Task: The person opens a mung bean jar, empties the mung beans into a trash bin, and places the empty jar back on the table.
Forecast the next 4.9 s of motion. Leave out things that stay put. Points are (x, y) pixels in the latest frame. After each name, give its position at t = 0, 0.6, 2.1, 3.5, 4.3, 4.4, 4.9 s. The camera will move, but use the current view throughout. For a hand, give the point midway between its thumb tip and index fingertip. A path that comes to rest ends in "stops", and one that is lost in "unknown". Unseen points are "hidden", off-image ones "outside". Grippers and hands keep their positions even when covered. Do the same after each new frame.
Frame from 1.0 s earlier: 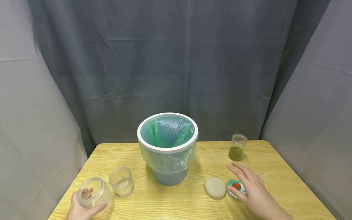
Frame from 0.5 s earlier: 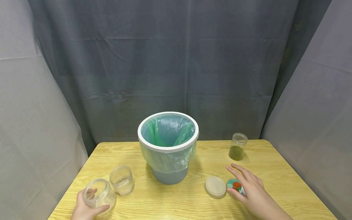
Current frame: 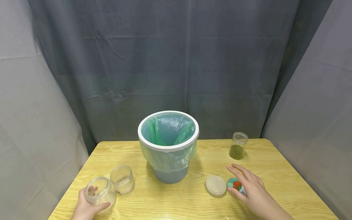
clear mung bean jar: (238, 147) (238, 147) (238, 147) (236, 148) (235, 147) (234, 146) (228, 140)
clear plastic jar lid: (240, 136) (240, 136) (240, 136) (239, 136) (238, 134) (237, 133) (233, 125)
left hand: (108, 191) (97, 179) (155, 168) (157, 172) (149, 160) (148, 159) (145, 147)
right hand: (231, 175) (236, 173) (244, 137) (238, 135) (237, 132) (236, 132) (230, 124)

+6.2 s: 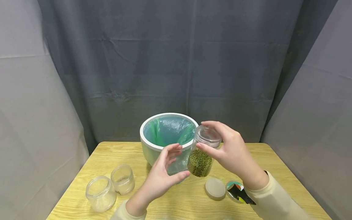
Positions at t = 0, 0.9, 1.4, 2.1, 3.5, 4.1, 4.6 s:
clear mung bean jar: (202, 154) (196, 173) (193, 173) (188, 183) (185, 189) stops
clear plastic jar lid: (208, 135) (199, 156) (199, 157) (204, 173) (202, 181) stops
left hand: (189, 156) (206, 177) (202, 179) (191, 186) stops
right hand: (204, 134) (195, 155) (195, 157) (198, 170) (202, 175) (200, 175) (201, 173)

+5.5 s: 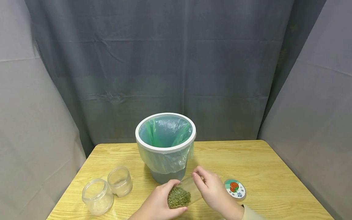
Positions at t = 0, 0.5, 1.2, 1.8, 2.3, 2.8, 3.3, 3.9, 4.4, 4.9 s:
clear plastic jar lid: (201, 183) (201, 182) (203, 177) (196, 176) (194, 177) (194, 178) (194, 178) (198, 178) (196, 179) (195, 176)

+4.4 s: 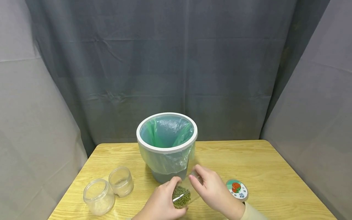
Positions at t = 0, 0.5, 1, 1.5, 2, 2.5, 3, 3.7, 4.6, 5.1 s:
clear mung bean jar: (186, 191) (186, 189) (188, 190) (187, 191) (186, 192) (185, 195) (184, 191) (187, 191) (185, 202) (179, 186)
clear plastic jar lid: (197, 180) (197, 177) (199, 180) (198, 180) (197, 182) (196, 184) (195, 181) (195, 179) (195, 191) (190, 176)
left hand: (190, 192) (188, 189) (189, 189) (189, 191) (189, 194) (189, 196) (188, 193) (189, 190) (190, 204) (186, 189)
right hand: (194, 174) (192, 171) (195, 174) (193, 174) (193, 176) (193, 179) (190, 174) (193, 173) (189, 188) (195, 168)

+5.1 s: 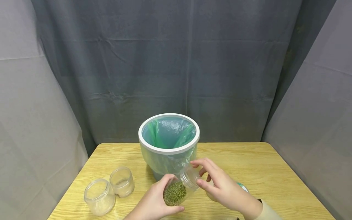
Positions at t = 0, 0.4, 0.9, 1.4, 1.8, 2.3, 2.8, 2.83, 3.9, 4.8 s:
clear mung bean jar: (181, 187) (182, 188) (182, 192) (180, 195) (180, 190) (183, 192) (180, 193) stops
clear plastic jar lid: (192, 177) (194, 180) (196, 184) (196, 190) (196, 183) (199, 187) (197, 187) stops
right hand: (198, 170) (194, 177) (194, 182) (197, 189) (198, 177) (198, 177) (196, 182) (196, 182) (199, 179) (197, 184)

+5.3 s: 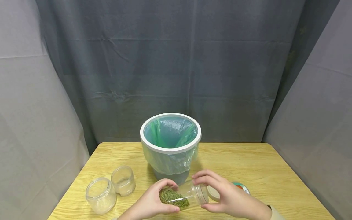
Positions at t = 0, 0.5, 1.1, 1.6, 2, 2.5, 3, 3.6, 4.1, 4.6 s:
clear mung bean jar: (180, 196) (181, 195) (177, 189) (169, 183) (162, 181) (162, 183) (164, 186) (165, 186) (165, 186) (156, 178)
clear plastic jar lid: (201, 192) (204, 190) (214, 180) (223, 171) (229, 168) (229, 172) (230, 173) (233, 174) stops
left hand: (184, 194) (184, 193) (180, 188) (172, 184) (169, 180) (168, 183) (170, 186) (171, 187) (171, 187) (162, 175)
right hand: (201, 192) (206, 192) (213, 178) (222, 168) (226, 165) (227, 168) (229, 172) (231, 172) (231, 170) (229, 156)

